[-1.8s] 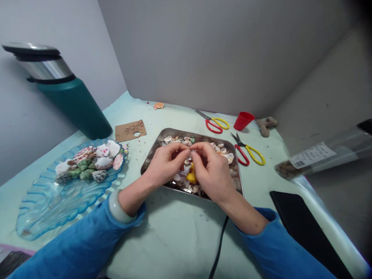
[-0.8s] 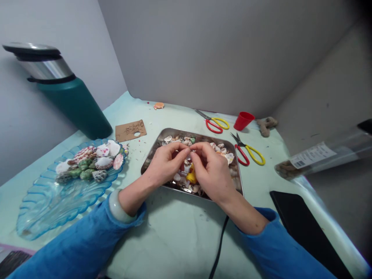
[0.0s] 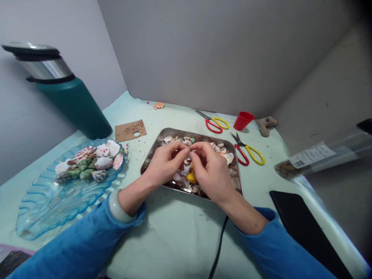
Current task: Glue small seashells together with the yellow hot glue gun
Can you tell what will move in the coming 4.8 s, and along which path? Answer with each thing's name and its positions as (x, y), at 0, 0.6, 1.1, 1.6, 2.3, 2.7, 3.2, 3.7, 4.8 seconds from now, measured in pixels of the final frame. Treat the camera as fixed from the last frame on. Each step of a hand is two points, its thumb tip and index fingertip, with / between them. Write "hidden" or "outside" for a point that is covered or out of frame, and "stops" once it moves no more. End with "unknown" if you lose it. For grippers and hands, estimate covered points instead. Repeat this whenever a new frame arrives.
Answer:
left hand: (191, 151)/(190, 157) (190, 152)/(191, 152) (190, 151)/(191, 154) (189, 151)/(191, 152) (190, 150)/(188, 150) (190, 152)/(189, 152) (189, 154)/(188, 153) (190, 153)/(193, 152) (190, 150)/(190, 149)

